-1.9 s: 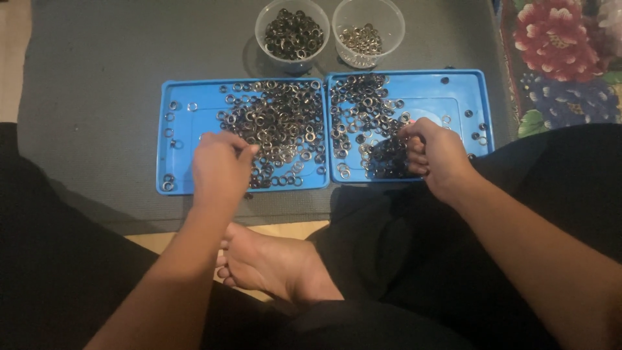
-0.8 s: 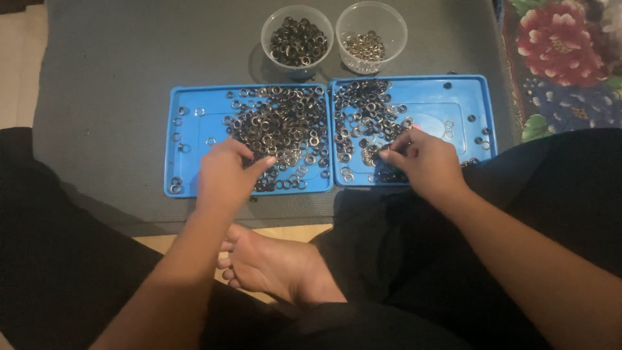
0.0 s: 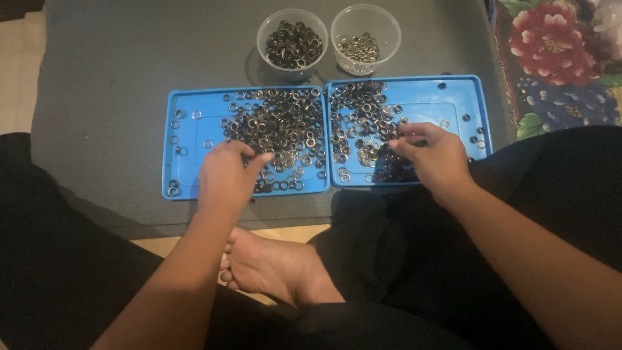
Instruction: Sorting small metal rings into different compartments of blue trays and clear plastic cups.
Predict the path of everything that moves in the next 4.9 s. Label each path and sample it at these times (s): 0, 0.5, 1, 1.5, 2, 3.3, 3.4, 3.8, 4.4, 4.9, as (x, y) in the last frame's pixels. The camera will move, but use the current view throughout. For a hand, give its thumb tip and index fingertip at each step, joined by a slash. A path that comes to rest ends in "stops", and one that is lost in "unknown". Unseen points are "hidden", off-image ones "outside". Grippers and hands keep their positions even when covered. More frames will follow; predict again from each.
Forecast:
handful of dark metal rings: (247, 158) (252, 155) (244, 151) (236, 148) (234, 148) (245, 153) (240, 152) (242, 154) (245, 155) (244, 150)
left hand: (265, 157)/(249, 156) (269, 161)/(253, 152) (237, 133)/(237, 144) (228, 132)/(234, 137) (234, 132)/(235, 136) (255, 152)/(248, 151) (251, 149)/(244, 151) (244, 151)/(248, 157) (254, 155)/(250, 156) (240, 139)/(252, 142)
right hand: (395, 145)/(404, 131) (396, 137)/(408, 130) (395, 139)/(407, 135) (396, 134)/(404, 131) (397, 132)/(405, 129) (395, 151)/(408, 144) (400, 152)/(408, 145) (397, 153)/(403, 149) (395, 148)/(399, 145) (397, 142)/(399, 139)

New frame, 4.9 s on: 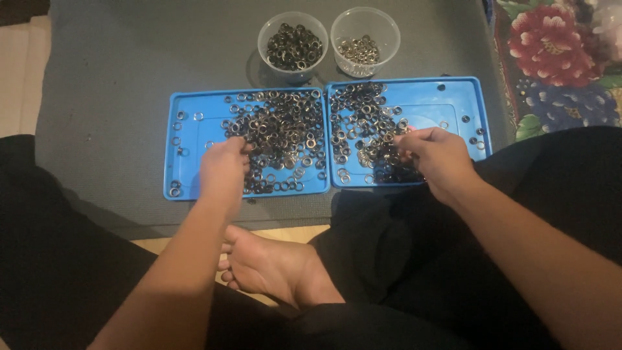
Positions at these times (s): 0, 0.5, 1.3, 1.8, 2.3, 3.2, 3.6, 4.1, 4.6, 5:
handful of dark metal rings: (244, 153) (238, 153) (234, 147) (238, 147) (227, 150) (220, 153) (232, 154) stops
handful of dark metal rings: hidden (424, 150) (403, 155) (409, 150) (415, 145) hidden hidden hidden hidden hidden
left hand: (241, 142)/(252, 145) (236, 135)/(244, 132) (253, 135)/(250, 137) (231, 140)/(241, 134) (243, 145)/(223, 148) (227, 141)/(224, 141) (225, 137)/(233, 144) (224, 136)/(233, 140) (225, 142)/(227, 139) (225, 133)/(229, 135)
right hand: (396, 145)/(398, 141) (421, 122)/(418, 137) (391, 163)/(394, 157) (392, 148)/(397, 145) (401, 152)/(408, 142) (398, 138)/(407, 134) (393, 145)/(405, 135) (393, 140)/(402, 153) (400, 138)/(402, 144) (400, 142)/(404, 145)

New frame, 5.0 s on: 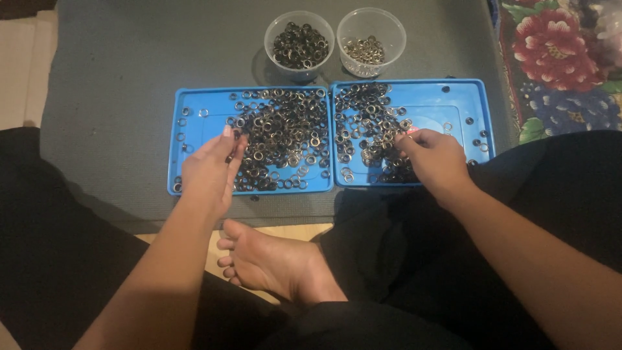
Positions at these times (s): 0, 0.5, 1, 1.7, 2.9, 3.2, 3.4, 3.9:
handful of dark metal rings: (232, 154) (222, 157) (232, 151) (225, 157) (232, 171) hidden hidden hidden
handful of dark metal rings: hidden hidden (404, 150) (396, 153) (424, 146) (420, 152) (416, 152) hidden
left hand: (227, 131)/(231, 132) (218, 136)/(224, 132) (251, 151)/(237, 149) (220, 147)/(230, 146) (257, 164)/(236, 168) (232, 165)/(217, 174) (234, 165)/(224, 176) (221, 156)/(231, 163)
right hand: (403, 143)/(406, 145) (407, 138)/(404, 139) (382, 153)/(396, 153) (380, 163)/(387, 152) (404, 150)/(424, 142) (408, 154)/(415, 151) (403, 151)/(410, 150) (411, 132)/(409, 139)

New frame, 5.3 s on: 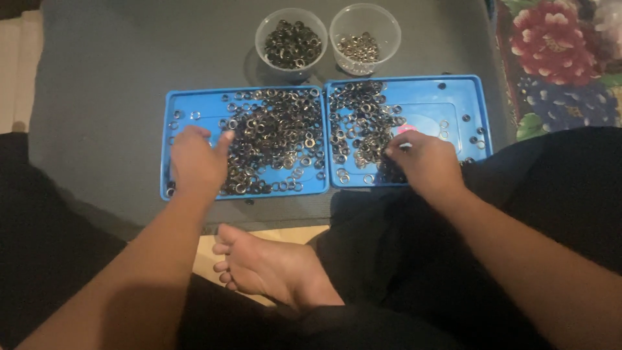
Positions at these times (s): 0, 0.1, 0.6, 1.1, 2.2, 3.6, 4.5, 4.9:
handful of dark metal rings: hidden hidden hidden hidden (234, 141) (269, 147) hidden hidden
handful of dark metal rings: (404, 147) (403, 148) (401, 146) (408, 143) hidden (393, 157) (405, 147) (401, 146)
left hand: (226, 133)/(206, 139) (234, 140)/(208, 138) (243, 143)/(235, 146) (257, 145)/(242, 142) (245, 130)/(238, 139) (267, 128)/(278, 129) (283, 156)/(276, 159) (270, 122)/(268, 140)
right hand: (394, 153)/(393, 147) (393, 153)/(393, 147) (389, 153)/(392, 142) (399, 140)/(401, 140) (413, 135)/(406, 127) (384, 160)/(383, 153) (392, 149)/(397, 143) (402, 137)/(404, 136)

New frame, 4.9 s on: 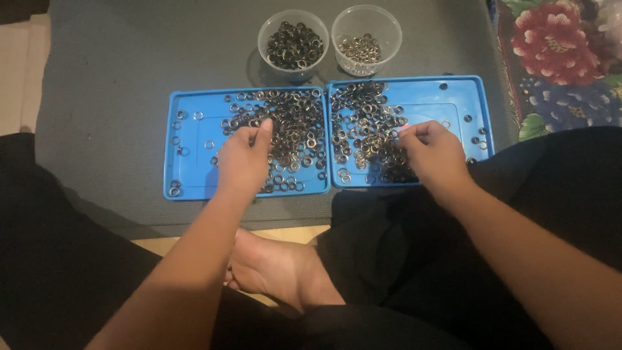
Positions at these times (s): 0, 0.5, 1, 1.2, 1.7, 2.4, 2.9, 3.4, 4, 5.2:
large pile of metal rings: (283, 125) (283, 125) (283, 125) (283, 125) (283, 125) (283, 125) (283, 125) (283, 125) (283, 125) (271, 137)
handful of dark metal rings: hidden hidden (276, 146) (280, 129) (291, 86) hidden hidden hidden hidden hidden
handful of dark metal rings: (402, 147) (397, 146) (393, 145) (380, 142) (382, 144) (349, 91) (312, 58) hidden hidden hidden
left hand: (268, 123)/(267, 140) (259, 127)/(271, 139) (284, 154)/(285, 153) (292, 152)/(291, 154) (296, 94)/(296, 97) (289, 116)/(283, 114) (290, 194)/(263, 153) (297, 195)/(280, 158) (283, 185)/(277, 180) (261, 157)/(255, 128)
right hand: (402, 138)/(404, 136) (400, 139)/(401, 132) (387, 152)/(381, 144) (378, 154)/(374, 149) (375, 157)/(371, 151) (340, 104)/(337, 97) (311, 70)/(303, 53) (369, 190)/(364, 162) (398, 163)/(391, 155) (399, 164)/(395, 153)

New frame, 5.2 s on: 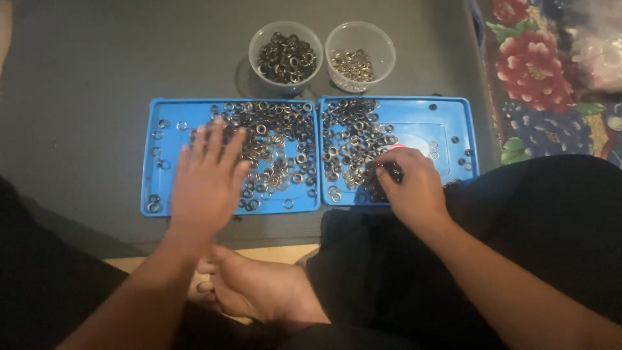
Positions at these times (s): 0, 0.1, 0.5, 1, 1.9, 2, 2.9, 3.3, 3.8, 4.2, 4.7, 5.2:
large pile of metal rings: (259, 143) (250, 145) (224, 148) (236, 141) (209, 149) (203, 151) (173, 149) stops
smaller pile of metal rings: (357, 144) (357, 144) (357, 144) (357, 144) (357, 144) (357, 144) (357, 144) (350, 143) (362, 147) (359, 146) (382, 135) (382, 135)
left hand: (246, 161)/(240, 132) (226, 158)/(221, 129) (316, 163)/(312, 127) (233, 151)/(224, 121) (292, 169)/(284, 138) (282, 158)/(266, 130) (270, 184)/(261, 177) (270, 185)/(261, 178) (261, 182)/(253, 182) (252, 183)/(248, 177) (266, 180)/(258, 174) (268, 175)/(263, 168)
right hand: (381, 172)/(377, 161) (382, 171)/(377, 161) (381, 173)/(376, 162) (382, 171)/(376, 162) (384, 169)/(378, 160) (385, 168)/(378, 160) (372, 177)/(368, 164) (309, 164)/(308, 132) (317, 138)/(322, 107) (368, 126)/(378, 101) (353, 167)/(348, 152) (350, 179)/(350, 169)

